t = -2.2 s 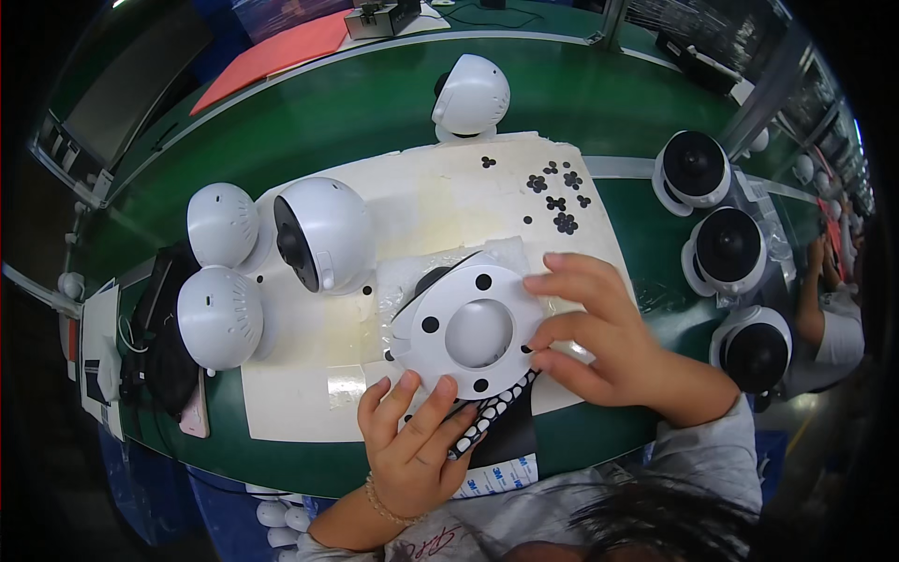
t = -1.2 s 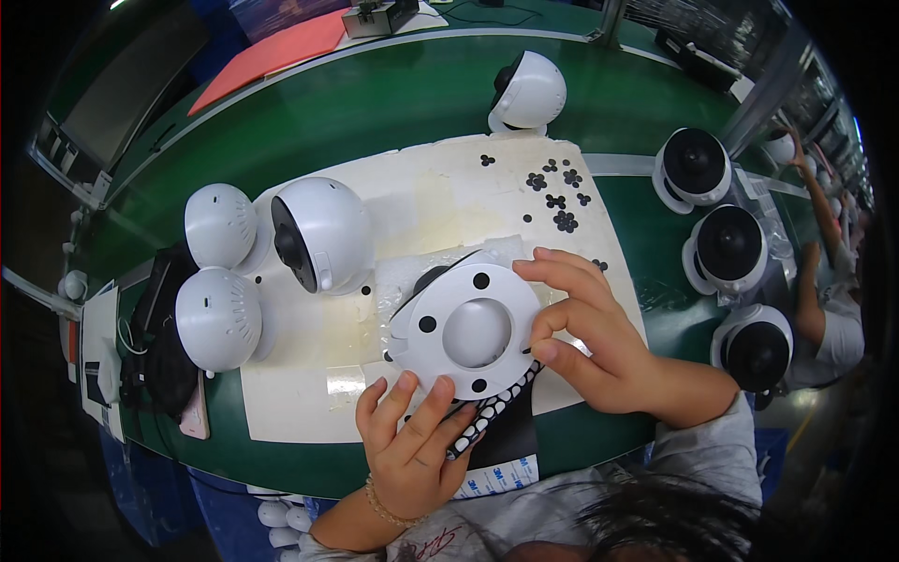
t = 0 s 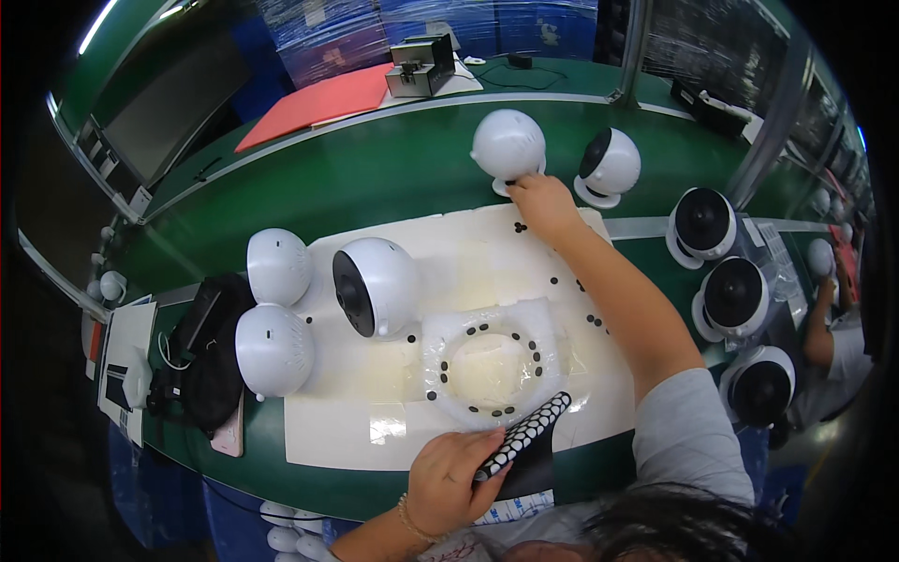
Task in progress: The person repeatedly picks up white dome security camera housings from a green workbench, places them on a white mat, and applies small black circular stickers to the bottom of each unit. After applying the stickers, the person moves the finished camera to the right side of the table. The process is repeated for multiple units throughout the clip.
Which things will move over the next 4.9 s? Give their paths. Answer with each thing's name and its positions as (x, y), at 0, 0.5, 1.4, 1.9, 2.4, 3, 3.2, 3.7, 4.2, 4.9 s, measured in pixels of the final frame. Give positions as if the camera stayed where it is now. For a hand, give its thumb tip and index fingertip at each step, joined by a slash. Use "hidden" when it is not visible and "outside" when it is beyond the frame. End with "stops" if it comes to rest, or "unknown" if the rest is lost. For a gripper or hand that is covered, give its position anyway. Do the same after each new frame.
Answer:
white dome camera: (508, 148) (653, 184) stops
white dome camera: (608, 164) (631, 159) (499, 373) (499, 373) (499, 373) (499, 373) (499, 373) (494, 372) (489, 370) (480, 378)
black sticker sheet: (524, 434) (534, 442) (492, 458) (499, 452) (497, 457) (493, 461) (502, 449) (518, 445) (517, 450) (512, 455)
left hand: (499, 466)/(500, 434) (495, 475)/(517, 445) (473, 464)/(455, 454) (479, 465)/(462, 459) (487, 468)/(466, 466) (487, 468)/(468, 465) (483, 466)/(465, 464) (481, 470)/(487, 453) stops
right hand: (513, 203)/(512, 193) (612, 193)/(619, 177) (538, 462)/(529, 432) (553, 462)/(547, 458) (550, 442)/(536, 434) (539, 475)/(519, 484) (535, 484)/(514, 506) (539, 330)/(529, 259) (545, 347)/(531, 304) (503, 366)/(473, 317)

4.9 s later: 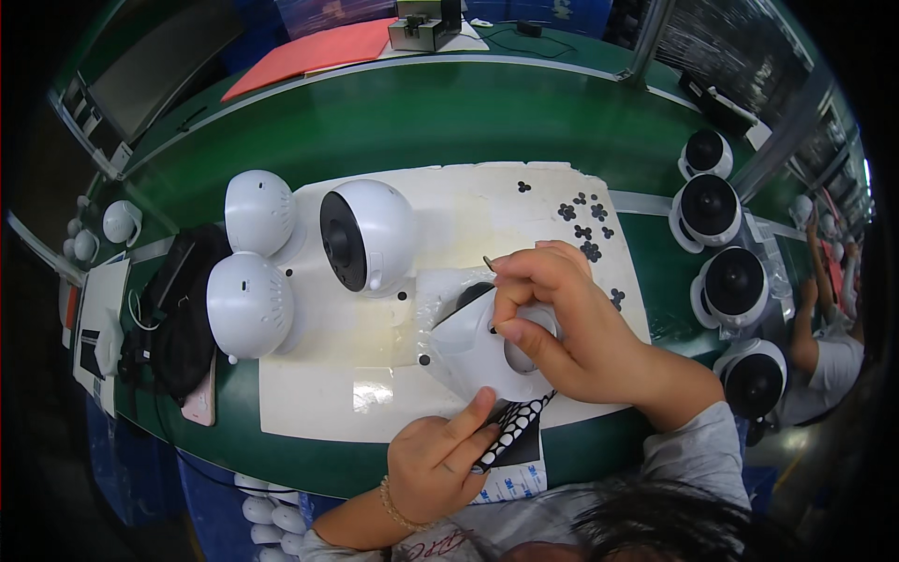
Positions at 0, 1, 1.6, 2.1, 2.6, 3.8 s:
white dome camera: (492, 341) (502, 335) (511, 335) (511, 334) (513, 333) (606, 126)
black sticker sheet: (513, 429) (507, 429) (514, 419) (518, 414) (515, 417) (535, 416)
right hand: (518, 328)/(494, 269) (535, 392)/(538, 385) (540, 426)/(538, 393) (576, 389)/(578, 379) (569, 359)/(571, 351) (593, 171)/(591, 167)

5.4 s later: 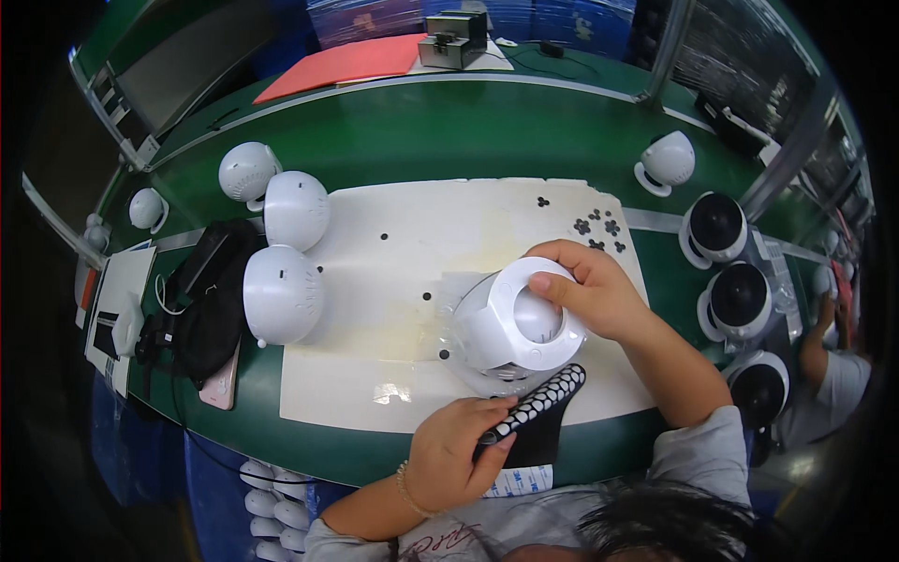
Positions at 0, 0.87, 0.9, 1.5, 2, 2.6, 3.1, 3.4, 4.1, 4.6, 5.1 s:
white dome camera: (517, 318) (517, 321) (517, 321) (512, 323) (524, 326) (519, 322) (513, 315) (520, 320) (525, 316) (534, 319) (551, 311)
black sticker sheet: (535, 405) (522, 411) (521, 410) (539, 406) (541, 414) (537, 419) (534, 419) (539, 413) (527, 417) (524, 423) (550, 409)
left hand: (507, 434)/(501, 412) (498, 428)/(491, 420) (497, 428)/(491, 420) (504, 433)/(497, 418) (497, 445)/(499, 430) (505, 448)/(504, 425) (506, 446)/(504, 425) (505, 441)/(502, 421) (509, 435)/(495, 419) (514, 432)/(477, 444) (515, 436)/(473, 445)
right hand: (534, 281)/(527, 260) (538, 444)/(523, 447) (541, 446)/(526, 451) (571, 312)/(584, 256) (563, 298)/(564, 239) (538, 321)/(522, 270) (538, 339)/(514, 311) (557, 371)/(550, 345) (551, 394)/(554, 369) (547, 425)/(543, 403) (583, 349)/(581, 339)

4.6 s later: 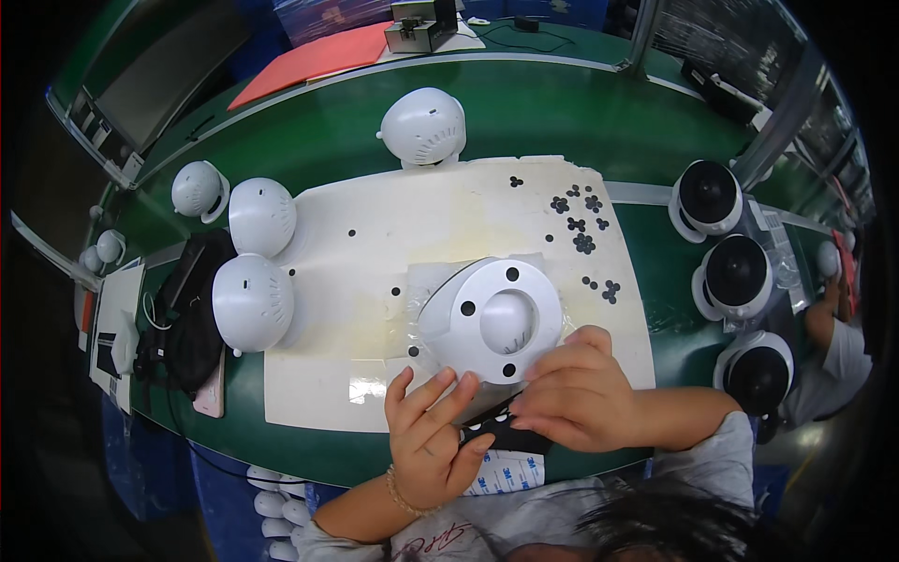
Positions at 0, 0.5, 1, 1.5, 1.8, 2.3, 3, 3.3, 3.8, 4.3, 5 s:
white dome camera: (490, 319) (501, 313) (502, 311) (511, 310) (573, 166) (736, 146) stops
white dome camera: (423, 128) (423, 128) (423, 128) (423, 128) (423, 128) (423, 128) (487, 310) (493, 336) (488, 324) stops
black sticker sheet: (499, 424) (529, 408) (526, 405) (529, 411) (531, 416) (534, 419) (528, 426) (498, 420) (490, 419) (493, 428) (479, 416)
left hand: (488, 434)/(452, 446) (490, 437)/(448, 446) (493, 440)/(451, 447) (498, 446)/(457, 442) (511, 465)/(476, 442) (502, 455)/(515, 428) (476, 460)/(506, 433) (468, 446)/(471, 423) (464, 439)/(457, 422) (460, 444)/(467, 423) (455, 430)/(444, 417)
right hand: (524, 425)/(515, 405) (559, 343)/(557, 333) (555, 349)/(554, 336) (557, 308)/(541, 308) (602, 180)/(596, 176) (544, 186)/(557, 158) (537, 266)/(522, 256) (548, 325)/(528, 286) (564, 404)/(562, 340) (561, 401)/(548, 379) (565, 399)/(562, 386)

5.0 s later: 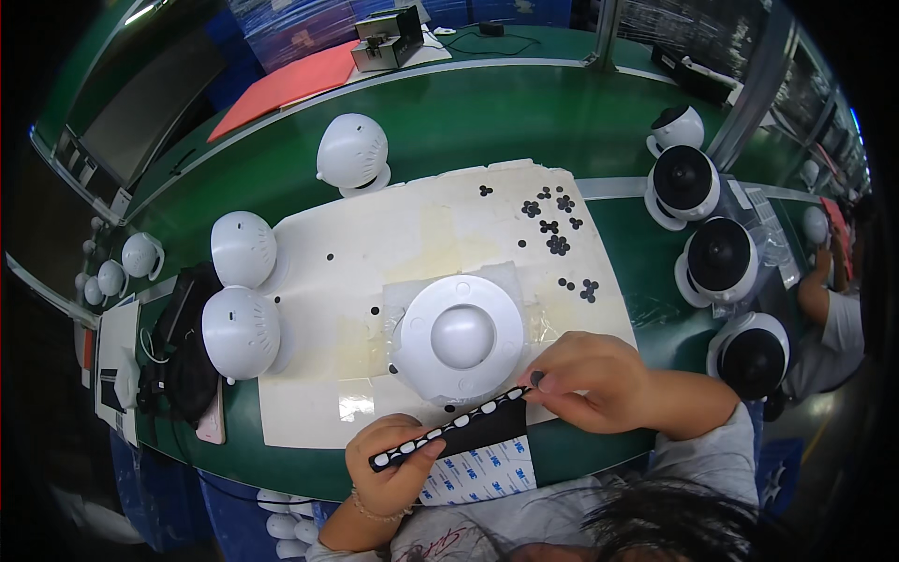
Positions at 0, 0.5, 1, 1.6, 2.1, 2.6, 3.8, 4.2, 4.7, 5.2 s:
white dome camera: (353, 153) (353, 153) (353, 153) (353, 153) (353, 153) (353, 153) (353, 153) (353, 153) (353, 153) (618, 114)
black sticker sheet: (458, 426) (466, 426) (466, 425) (459, 422) (487, 423) (490, 427) (486, 427) (478, 430) (477, 432) (481, 420)
left hand: (439, 441)/(426, 429) (443, 441)/(427, 432) (446, 441)/(431, 429) (444, 437)/(428, 427) (458, 444)/(457, 423) (451, 452)/(464, 433) (451, 445)/(462, 425) (454, 442)/(459, 420) stops
right hand: (542, 404)/(534, 392) (532, 421)/(530, 415) (525, 455)/(511, 448) (531, 403)/(555, 391) (530, 336)/(542, 259) (497, 306)/(474, 233) (499, 371)/(492, 360) (494, 391)/(495, 386) (512, 417)/(494, 387) (580, 124)/(638, 114)

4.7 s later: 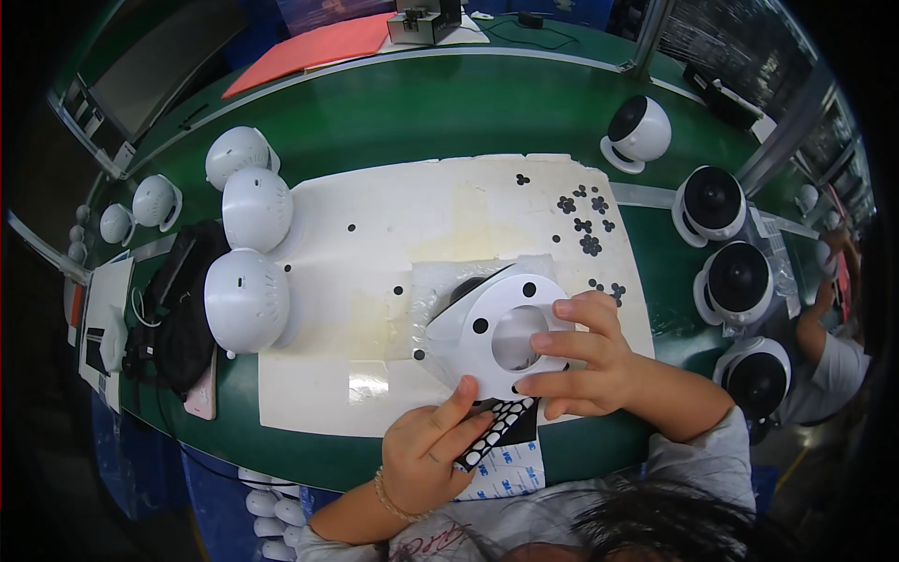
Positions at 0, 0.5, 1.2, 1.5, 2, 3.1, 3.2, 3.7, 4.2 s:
white dome camera: (636, 131) (659, 125) (532, 91) (366, 223) stops
black sticker sheet: (500, 429) (504, 416) (508, 410) (511, 409) (491, 430) (506, 415) stops
left hand: (470, 439)/(483, 416) (466, 440)/(482, 414) (467, 438)/(477, 414) (475, 430)/(477, 413) (475, 438)/(458, 430) (475, 440)/(477, 427) stops
right hand: (546, 415)/(529, 383) (617, 127)/(674, 127) (549, 102)/(565, 74) (442, 182)/(427, 146) (553, 424)/(559, 397) (561, 360)/(562, 348) (561, 360)/(561, 348) (560, 359)/(559, 344) (559, 352)/(537, 330)

